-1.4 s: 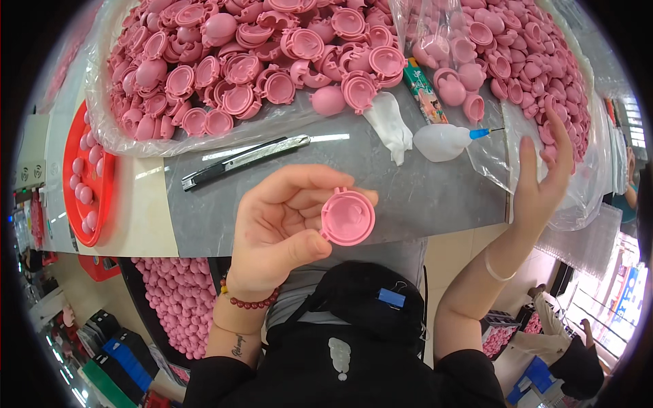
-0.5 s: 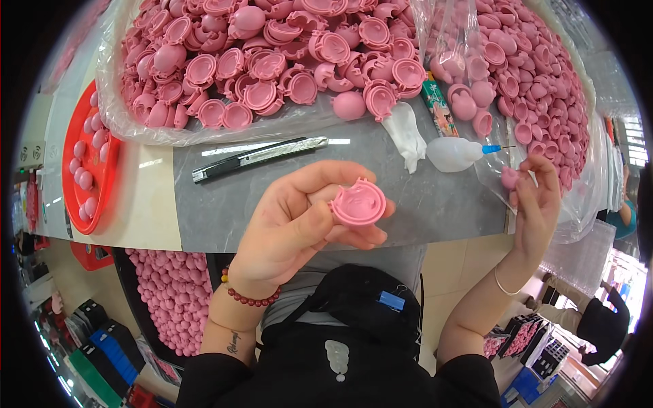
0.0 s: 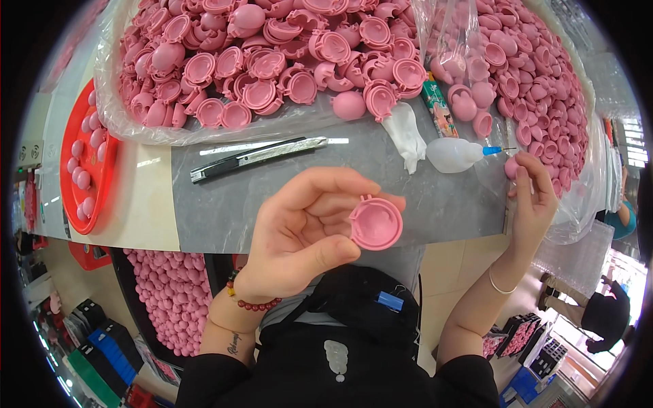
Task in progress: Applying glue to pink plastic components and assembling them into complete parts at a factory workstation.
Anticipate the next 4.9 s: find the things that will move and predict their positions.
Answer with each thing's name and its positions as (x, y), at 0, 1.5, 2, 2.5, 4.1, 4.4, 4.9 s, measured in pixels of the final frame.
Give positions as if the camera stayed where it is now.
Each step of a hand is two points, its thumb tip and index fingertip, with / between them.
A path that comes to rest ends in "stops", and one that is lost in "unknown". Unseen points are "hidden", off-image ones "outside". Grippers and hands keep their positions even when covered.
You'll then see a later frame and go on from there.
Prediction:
glue bottle with blue nozzle: (457, 155) (457, 155) (457, 155) (457, 155) (508, 180) (499, 183) (498, 189)
pink rimmed half shell: (375, 223) (393, 255) (413, 255) (387, 270) (337, 255) (347, 265) (87, 171)
small pink domed cap: (513, 168) (399, 253) (408, 250) (386, 265) (337, 253) (347, 263) (87, 171)
left hand: (357, 245)/(353, 170) (386, 285)/(391, 224) (397, 296)/(389, 197) (376, 300)/(378, 241) (313, 279)/(350, 215) (341, 299)/(337, 236) (96, 164)/(83, 155)
right hand: (521, 170)/(521, 157) (387, 244)/(396, 239) (381, 257)/(395, 224) (386, 283)/(390, 247) (517, 180)/(496, 150) (504, 179)/(480, 155) (511, 188)/(479, 160)

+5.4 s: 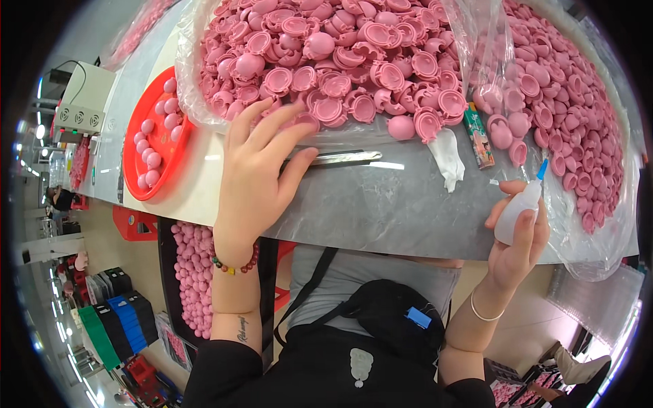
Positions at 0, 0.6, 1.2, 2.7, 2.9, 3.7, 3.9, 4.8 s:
glue bottle with blue nozzle: (520, 209) (518, 207) (516, 209) (487, 229) (489, 231) (537, 251) (499, 280) (498, 276)
pink rimmed half shell: hidden hidden hidden (434, 248) (437, 226) (433, 232) stops
left hand: (300, 146)/(297, 123) (294, 143)/(291, 121) (320, 290)/(318, 284) (417, 250)/(411, 242) (424, 238)/(423, 222) (414, 256)/(430, 200) (426, 254)/(421, 196) (424, 263)/(424, 203)
right hand: (534, 209)/(508, 185) (529, 205)/(505, 182) (531, 211)/(503, 185) (491, 232)/(462, 199) (519, 244)/(463, 200) (526, 292)/(540, 210) (466, 386)/(486, 253) (486, 380)/(498, 248)

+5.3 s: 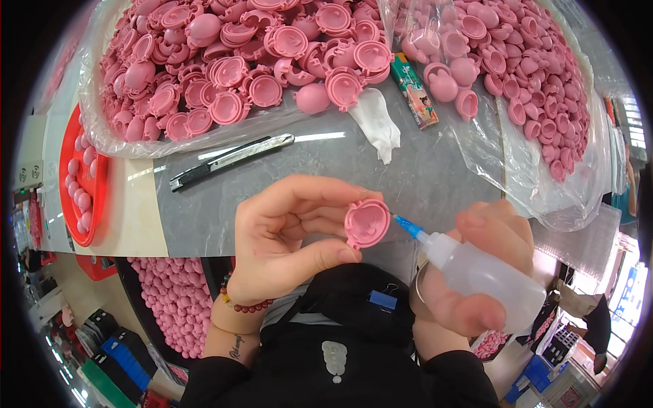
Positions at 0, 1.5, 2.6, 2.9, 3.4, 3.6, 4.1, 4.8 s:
glue bottle with blue nozzle: (482, 279) (429, 130) stops
pink rimmed half shell: (367, 222) (362, 210) (375, 229) (373, 237) (371, 243) (375, 247) (372, 253) (370, 257)
small pink domed cap: hidden (468, 108) (410, 245) (387, 239) (376, 241) (378, 245) (374, 251) (370, 257)
left hand: (360, 263)/(349, 190) (351, 244)/(342, 177) (362, 256)/(369, 195) (367, 263)/(373, 205) (364, 271)/(366, 210) (369, 287)/(368, 214) (370, 292)/(369, 203) (340, 267)/(376, 227)
right hand: (468, 374)/(456, 222) (476, 129)/(478, 94) (415, 236)/(428, 220) (385, 255)/(397, 223) (362, 237)/(373, 227) (367, 240)/(368, 230) (362, 246)/(369, 232) (343, 316)/(351, 221)

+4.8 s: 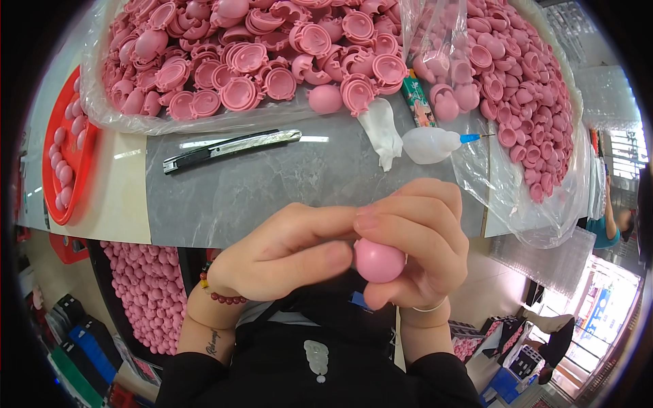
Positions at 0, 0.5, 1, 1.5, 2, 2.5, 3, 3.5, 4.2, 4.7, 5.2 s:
glue bottle with blue nozzle: (434, 145) (435, 146) (457, 165) (455, 187) (409, 263) (419, 245) (504, 211) (462, 298) (460, 287) (469, 282) (491, 186)
pink rimmed half shell: (380, 258) (58, 174) (50, 178) (50, 178) (50, 178) hidden hidden hidden hidden hidden hidden
small pink domed cap: (380, 258) (58, 174) (50, 178) (50, 178) (50, 178) hidden hidden hidden hidden hidden hidden
pink rimmed half shell: hidden hidden hidden (163, 87) (333, 215) (358, 210) (370, 234) (369, 235) (370, 237) (362, 234) (361, 230)
left hand: (349, 267)/(382, 230) (63, 164)/(56, 160) (181, 117)/(171, 87) (169, 96)/(166, 69) (309, 221)/(332, 202) (356, 233)/(364, 172) (370, 280)/(358, 204) (366, 265)/(368, 206) (366, 266)/(368, 209) (367, 281)/(353, 213) (364, 282)/(339, 196)
right hand: (349, 315)/(361, 223) (418, 174)/(469, 125) (440, 167)/(453, 150) (439, 194)/(455, 161) (403, 280)/(389, 229) (413, 284)/(386, 223) (523, 246)/(480, 162) (462, 375)/(439, 255) (456, 371)/(437, 238) (472, 356)/(445, 248) (486, 187)/(502, 162)

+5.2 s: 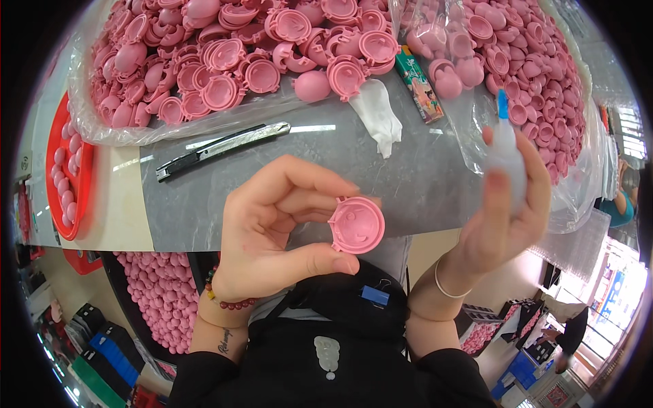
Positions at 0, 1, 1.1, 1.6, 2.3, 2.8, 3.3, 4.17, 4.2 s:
glue bottle with blue nozzle: (504, 168) (449, 139) stops
pink rimmed half shell: (357, 224) (352, 224) (357, 224) (369, 229) (360, 241) (357, 239) (356, 245) hidden hidden
small pink domed cap: hidden (513, 162) (517, 160) (419, 259) (365, 236) (358, 232) (358, 243) hidden hidden
left hand: (363, 283)/(333, 188) (357, 263)/(340, 190) (360, 265)/(344, 191) (369, 263)/(360, 201) (366, 275)/(365, 210) (369, 291)/(362, 219) (361, 283)/(360, 222) (212, 220)/(240, 166) (211, 222)/(237, 169)
right hand: (498, 170)/(515, 141) (524, 170)/(533, 155) (522, 173)/(529, 153) (409, 265)/(442, 221) (362, 243)/(362, 241) (356, 234)/(359, 242) (348, 238)/(358, 237) (405, 320)/(470, 273) (429, 298)/(497, 251)

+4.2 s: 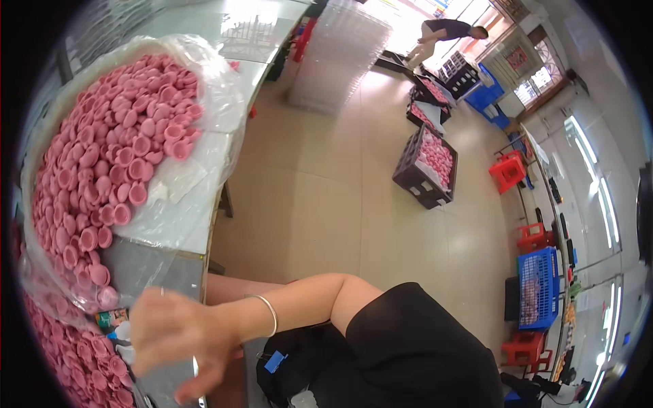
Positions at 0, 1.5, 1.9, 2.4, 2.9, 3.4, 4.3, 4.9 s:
right hand: (191, 404)/(152, 377) (147, 280)/(137, 290) (133, 282)/(133, 273) (123, 288)/(126, 269) (133, 304)/(128, 299) (122, 293)/(129, 273) unknown

